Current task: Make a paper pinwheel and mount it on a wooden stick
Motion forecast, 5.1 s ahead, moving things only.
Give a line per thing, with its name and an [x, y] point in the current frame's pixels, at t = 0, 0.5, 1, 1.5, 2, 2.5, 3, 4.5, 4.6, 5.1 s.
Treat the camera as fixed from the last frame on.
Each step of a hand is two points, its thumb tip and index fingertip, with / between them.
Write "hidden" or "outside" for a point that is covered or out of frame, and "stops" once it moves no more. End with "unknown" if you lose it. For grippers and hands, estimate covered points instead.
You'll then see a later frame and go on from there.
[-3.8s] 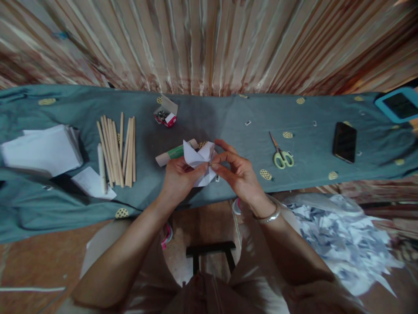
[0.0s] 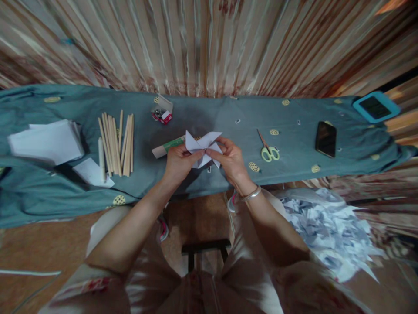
white paper pinwheel: [204, 147] [203, 149] [202, 150] [206, 147] [211, 146] [212, 146] [218, 154] [204, 181] stops
wooden stick: hidden hidden hidden hidden [128, 136] [130, 133] [163, 146] [203, 197] stops
left hand: [207, 151]/[203, 150] [205, 154]/[202, 152] [205, 155]/[201, 153] [188, 145]/[188, 151] [132, 141]/[128, 136] [131, 140]/[129, 142] [164, 152]/[161, 151] [202, 198]/[202, 199] stops
right hand: [205, 151]/[212, 140] [205, 153]/[211, 141] [202, 155]/[207, 144] [208, 148]/[212, 141] [212, 148]/[217, 141] [214, 148]/[218, 141] [220, 156]/[223, 147] [219, 182]/[213, 180] stops

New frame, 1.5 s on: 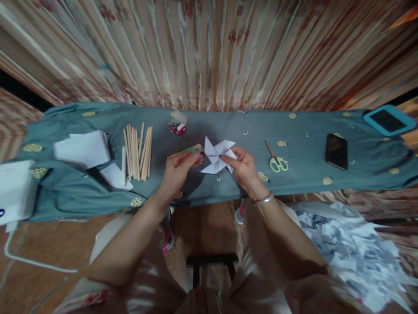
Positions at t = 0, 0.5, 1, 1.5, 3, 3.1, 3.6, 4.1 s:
white paper pinwheel: [217, 155] [222, 154] [223, 155] [229, 162] [215, 187] stops
wooden stick: hidden [148, 145] [150, 142] [179, 154] [212, 204] stops
left hand: [202, 153]/[202, 159] [151, 149]/[148, 144] [150, 148]/[148, 149] [180, 159]/[177, 158] [212, 205]/[212, 206] stops
right hand: [219, 157]/[223, 150] [224, 156]/[228, 150] [225, 156]/[229, 150] [231, 163]/[234, 156] [229, 189]/[223, 186] [229, 189]/[223, 185] [229, 187]/[223, 183] [229, 186]/[221, 182]

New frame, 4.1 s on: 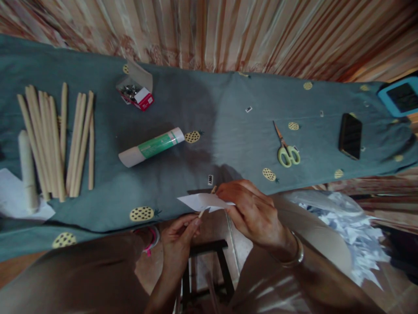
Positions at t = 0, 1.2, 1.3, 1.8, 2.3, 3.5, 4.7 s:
white paper pinwheel: [204, 201] [206, 186] [206, 185] [203, 180] [201, 178] stops
wooden stick: [199, 216] [198, 232] [198, 235] [202, 246] [203, 251] [206, 242] [209, 243]
left hand: [200, 219]/[200, 219] [204, 223]/[201, 224] [205, 224]/[201, 225] [211, 232]/[204, 229] [215, 240]/[206, 230] [214, 227]/[207, 227] [217, 228]/[209, 228]
right hand: [227, 201]/[216, 199] [213, 185]/[214, 181] [213, 183]/[213, 180] [209, 180]/[207, 172] [210, 179]/[204, 168] [209, 181]/[203, 170] [205, 179]/[203, 169]

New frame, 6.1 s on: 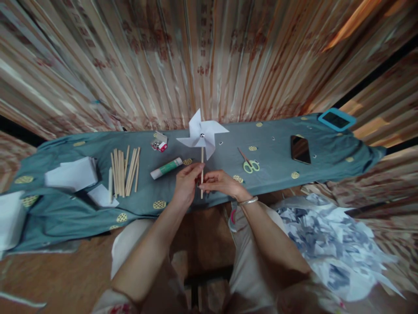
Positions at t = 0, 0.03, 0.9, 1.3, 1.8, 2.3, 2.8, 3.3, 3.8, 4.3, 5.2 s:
white paper pinwheel: [202, 135] [204, 134] [189, 148] [200, 153] [201, 154] [200, 154] [204, 155] stops
wooden stick: [202, 169] [203, 169] [193, 181] [201, 185] [202, 186] [201, 186] [202, 186] [204, 181] stops
left hand: [206, 166]/[203, 167] [207, 165]/[204, 166] [200, 180]/[196, 181] [206, 186]/[204, 186] [207, 186]/[205, 186] [205, 186]/[204, 186] [207, 187]/[205, 187] [209, 182]/[206, 183] stops
right hand: [198, 189]/[202, 187] [198, 189]/[201, 187] [190, 198]/[195, 198] [210, 165]/[211, 166] [206, 170]/[207, 172] [223, 157]/[221, 161] [217, 157]/[218, 162] [211, 161]/[216, 168] [215, 160]/[214, 167] [220, 158]/[218, 166] [222, 160]/[222, 168]

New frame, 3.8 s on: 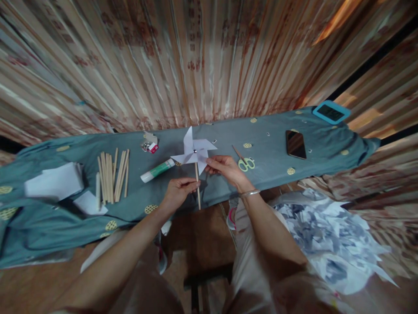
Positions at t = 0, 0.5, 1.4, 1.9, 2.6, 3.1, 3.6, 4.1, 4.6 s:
white paper pinwheel: [195, 151] [197, 154] [195, 153] [202, 157] [199, 155] [198, 155] [197, 153] [198, 154] [202, 157]
right hand: [205, 160]/[206, 167] [211, 159]/[210, 167] [213, 160]/[214, 169] [213, 153]/[215, 160] [208, 158]/[212, 163] [206, 160]/[211, 166] [204, 162]/[207, 168] [201, 165]/[205, 167] [216, 151]/[217, 159]

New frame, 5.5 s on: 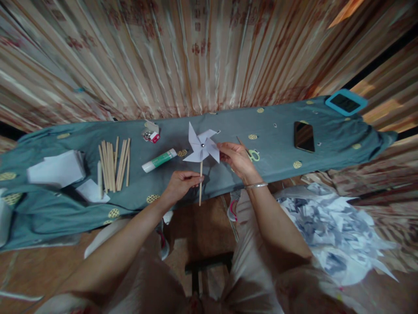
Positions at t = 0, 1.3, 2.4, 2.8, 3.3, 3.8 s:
white paper pinwheel: [202, 146] [199, 143] [199, 142] [190, 138] [175, 132] [205, 104]
wooden stick: [201, 178] [201, 177] [201, 176] [196, 172] [190, 164] [217, 135]
left hand: [205, 179]/[204, 179] [206, 177]/[203, 177] [205, 177]/[203, 177] [202, 172]/[199, 172] [193, 164]/[193, 164] [200, 180]/[203, 178]
right hand: [216, 145]/[218, 152] [207, 154]/[208, 159] [198, 157]/[202, 164] [195, 167]/[200, 172] [191, 176]/[193, 178] [219, 144]/[220, 147]

